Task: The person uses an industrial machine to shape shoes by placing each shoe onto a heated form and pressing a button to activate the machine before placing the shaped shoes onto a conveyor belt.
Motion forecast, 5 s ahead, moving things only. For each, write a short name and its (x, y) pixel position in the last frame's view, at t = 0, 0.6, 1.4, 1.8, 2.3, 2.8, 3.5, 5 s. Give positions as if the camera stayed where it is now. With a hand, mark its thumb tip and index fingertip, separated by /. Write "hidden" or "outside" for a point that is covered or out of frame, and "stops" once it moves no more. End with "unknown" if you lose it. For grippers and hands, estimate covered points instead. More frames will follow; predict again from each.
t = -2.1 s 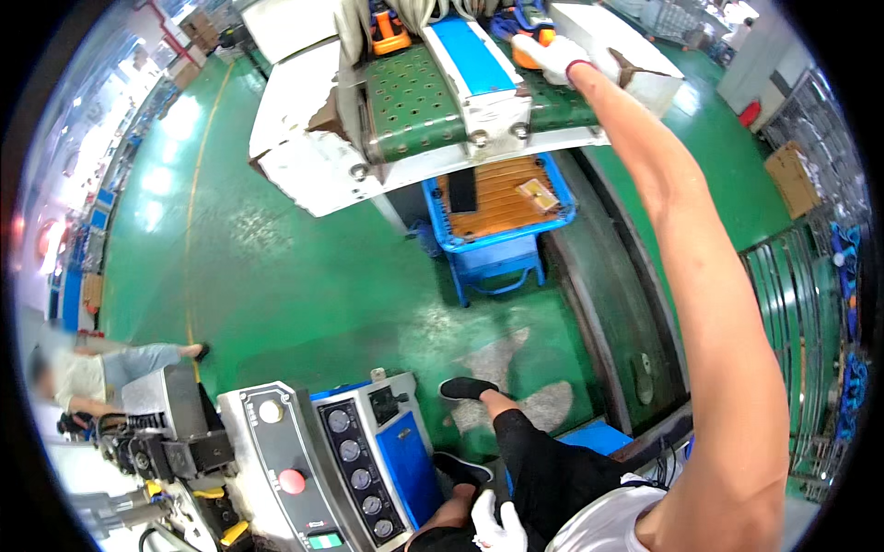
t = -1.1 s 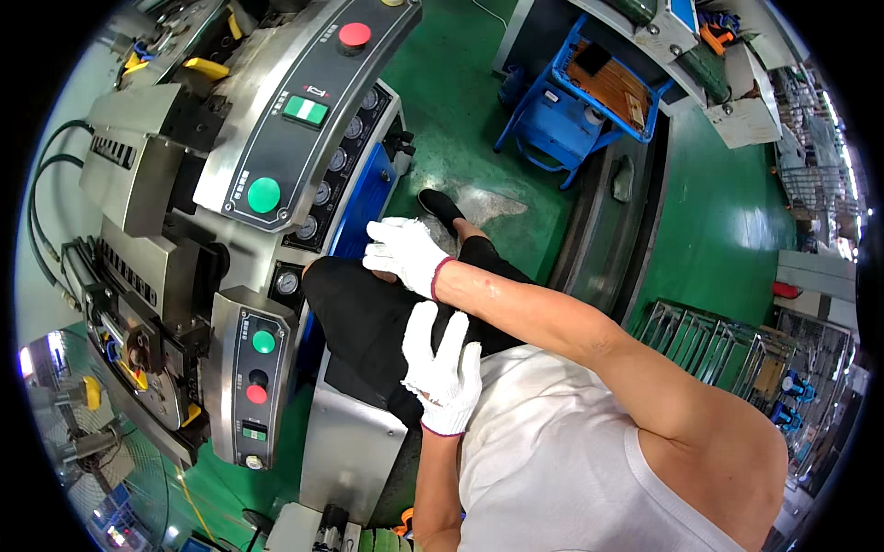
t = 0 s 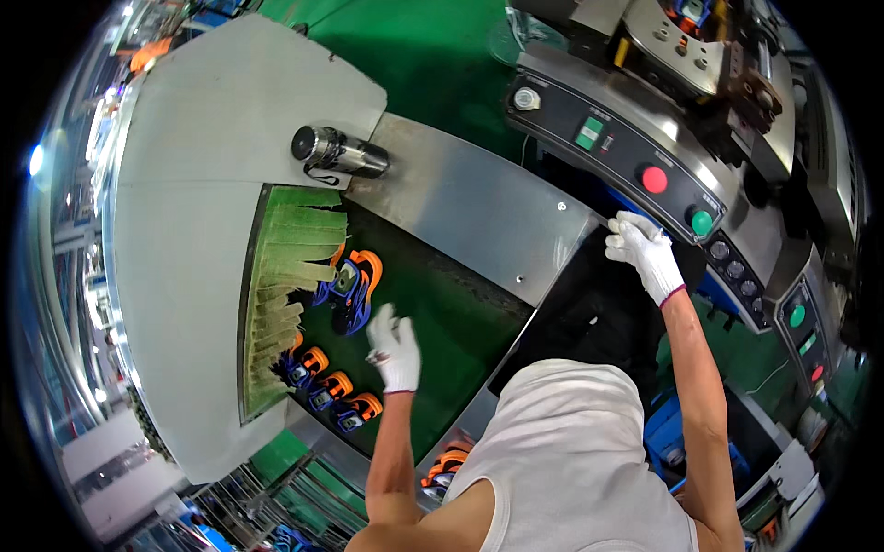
black, blue and orange sneaker: (355, 291) (357, 282) (731, 306) (735, 343) (793, 262) (697, 11) outside hidden
black, blue and orange sneaker: (691, 12) (691, 12) (691, 12) (666, 0) outside (445, 209) (436, 202) (757, 466)
left hand: (405, 322)/(389, 307) (329, 278)/(325, 280) (776, 139)/(800, 114) (690, 8)/outside outside (446, 234)/(427, 208) (438, 217)/(421, 194) (746, 484)/(769, 477)
right hand: (624, 221)/(619, 215) (619, 211)/(612, 218) (709, 348)/(724, 297) (706, 381)/(716, 352) (770, 307)/(783, 270) outside/(695, 0) outside/(700, 2) (721, 449)/(740, 479)

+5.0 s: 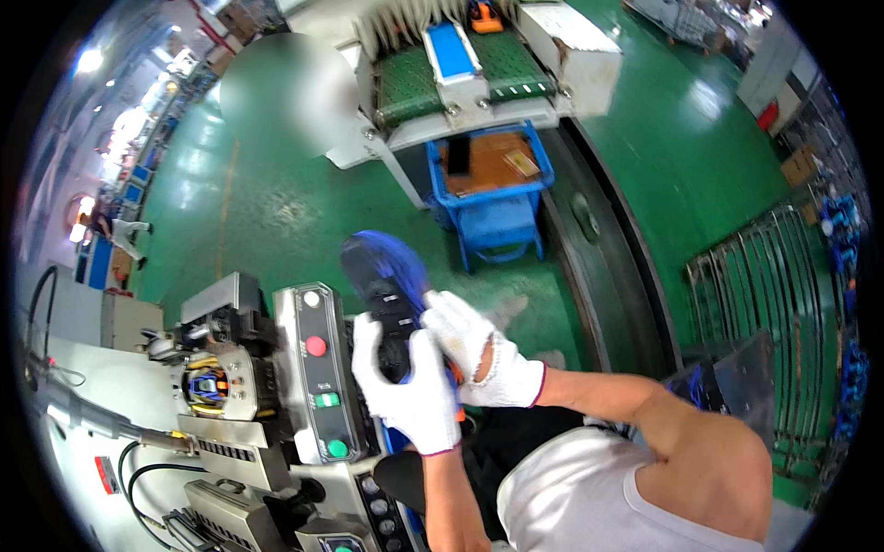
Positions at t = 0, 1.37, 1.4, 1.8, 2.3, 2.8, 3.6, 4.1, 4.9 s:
black, blue and orange sneaker: (394, 306) hidden hidden hidden hidden hidden hidden (387, 41) (387, 41)
black, blue and orange sneaker: hidden (661, 546) (661, 546) (704, 473) outside outside outside (337, 520) (286, 343)
left hand: (413, 338)/(370, 324) outside outside (704, 490)/(720, 482) outside outside outside (360, 539)/(311, 529) (177, 390)/(174, 383)
right hand: (440, 382)/(424, 314) (401, 391)/(395, 380) (397, 409)/(389, 399) (378, 449)/(365, 439) (410, 509)/(390, 510) (439, 516)/(406, 515) (478, 549)/(454, 544) (400, 486)/(365, 461) (404, 367)/(402, 344)

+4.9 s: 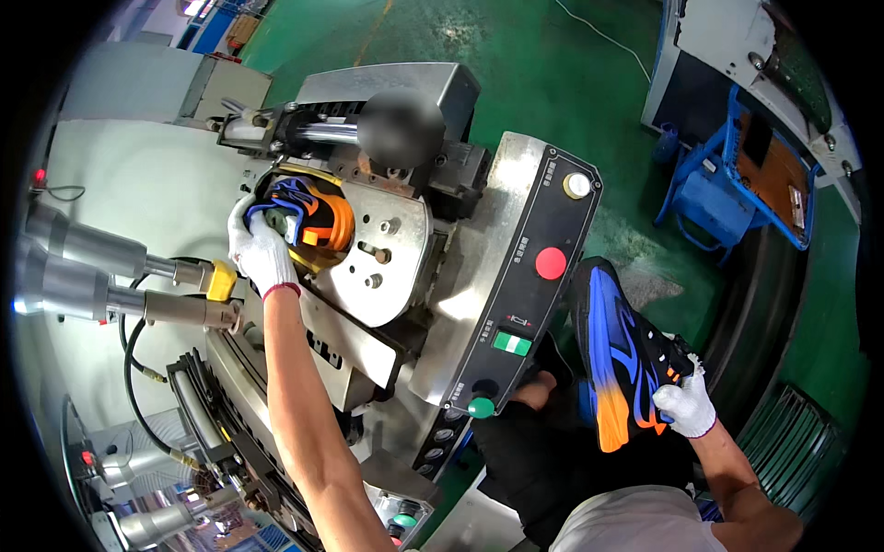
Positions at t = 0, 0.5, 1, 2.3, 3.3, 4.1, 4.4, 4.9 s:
black, blue and orange sneaker: (628, 356) (445, 248) (325, 208) (248, 213) stops
black, blue and orange sneaker: (301, 215) (471, 492) (503, 478) hidden hidden hidden hidden hidden
black, blue and orange sneaker: outside outside outside outside outside outside outside (488, 527)
left hand: (254, 209)/(253, 196) (459, 510)/(458, 503) (510, 518)/(516, 506) unknown
right hand: (654, 393)/(647, 336) (495, 295)/(511, 193) (322, 209)/(337, 176) (775, 451)/(829, 395) (823, 200)/(830, 189) (524, 494)/(497, 474) outside (519, 541)/(494, 502)

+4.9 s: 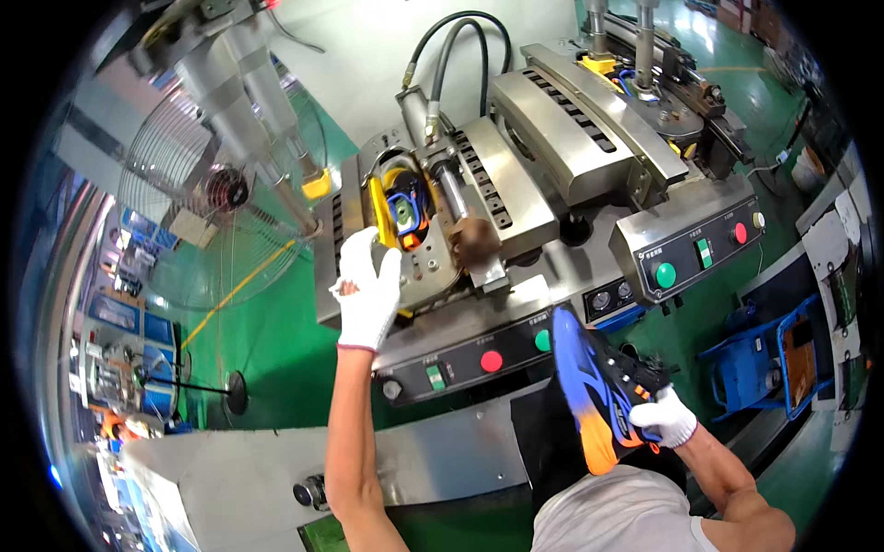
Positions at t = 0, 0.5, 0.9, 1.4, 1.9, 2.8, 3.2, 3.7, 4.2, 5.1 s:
black, blue and orange sneaker: (406, 211) (392, 209) (359, 361) (424, 470) (409, 460) (408, 457) (408, 460) (410, 461) (434, 474) (862, 293)
black, blue and orange sneaker: (605, 391) (632, 372) (546, 296) (388, 211) (369, 231) (369, 231) (395, 216) (386, 201) stops
left hand: (397, 256)/(372, 235) (388, 193)/(358, 189) (357, 399)/(319, 382) (439, 492)/(421, 485) (437, 481)/(414, 472) (433, 482)/(415, 474) (435, 482)/(414, 473) (436, 476)/(414, 467) (423, 477)/(405, 467) (773, 412)/(801, 377)
right hand: (625, 419)/(612, 374) (649, 401)/(648, 349) (575, 338)/(565, 297) (406, 193)/(414, 184) (382, 185)/(399, 171) (393, 156)/(420, 155) (404, 200)/(422, 186) (391, 254)/(391, 220) (525, 382)/(510, 334) (849, 286)/(858, 301)

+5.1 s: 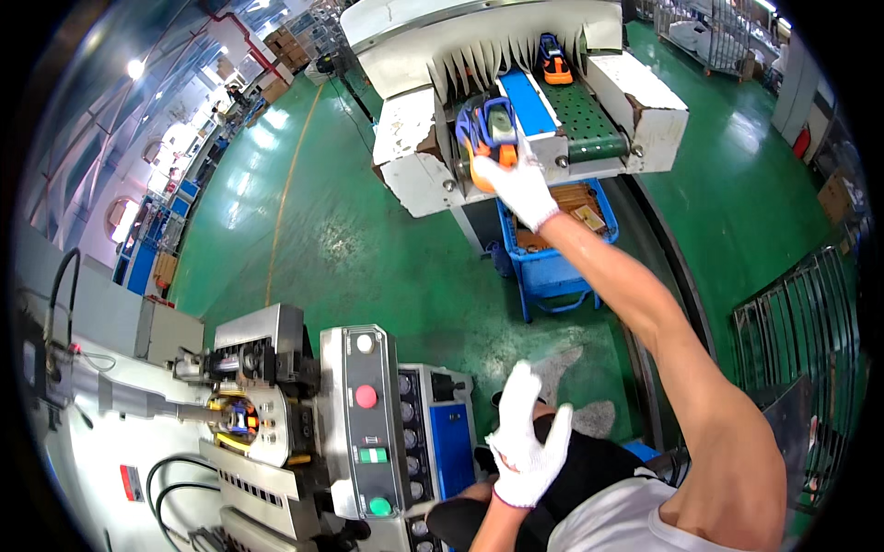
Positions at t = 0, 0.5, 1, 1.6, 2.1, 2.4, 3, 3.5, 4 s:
black, blue and orange sneaker: (488, 138) (501, 62) (465, 94) stops
black, blue and orange sneaker: (238, 415) (238, 415) (238, 415) (238, 415) (238, 415) (238, 415) (267, 415) (247, 419) outside
black, blue and orange sneaker: hidden hidden hidden (729, 526) outside outside (496, 425) (468, 420) (243, 431)
left hand: (561, 410)/(530, 377) (511, 502)/(493, 491) outside (738, 540)/(750, 529) outside outside (253, 414)/(235, 416) (213, 432)/(207, 427) outside/(474, 550)
right hand: (473, 170)/(501, 139) (477, 100)/(497, 100) (455, 496)/(440, 478) (463, 541)/(442, 539) outside outside (524, 444)/(501, 416) (497, 440)/(478, 409) (254, 418)/(268, 397)

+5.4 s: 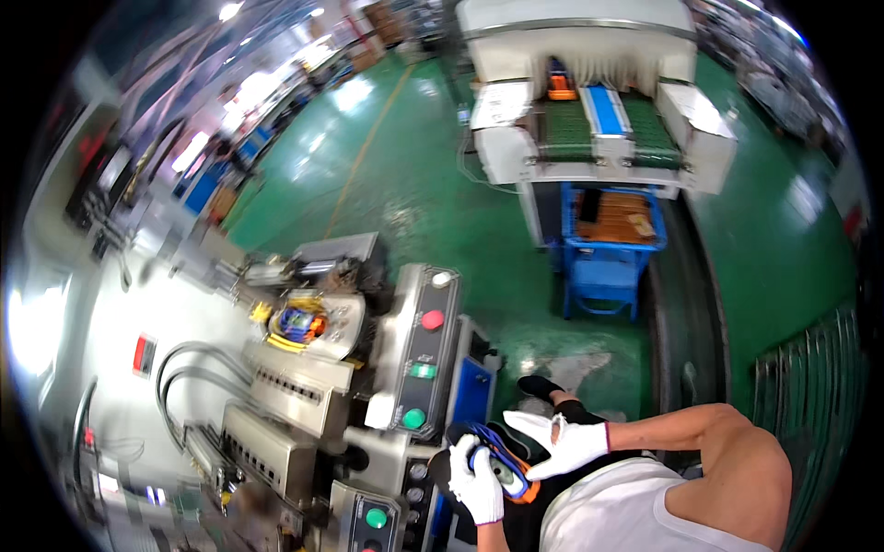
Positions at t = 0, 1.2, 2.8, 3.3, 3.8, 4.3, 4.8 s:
black, blue and orange sneaker: (238, 526) (238, 526) (238, 526) (255, 505) outside outside outside
black, blue and orange sneaker: outside outside (485, 476) (491, 466) (300, 530) (276, 493) (263, 534)
left hand: (482, 452)/(474, 439) outside (291, 527)/(267, 522) (260, 502)/(243, 509) outside outside outside
right hand: (527, 477)/(506, 417) (623, 169)/(628, 151) (491, 490)/(464, 473) (496, 480)/(471, 458) (327, 520)/(319, 509) (272, 485)/(270, 473) outside/(300, 536)

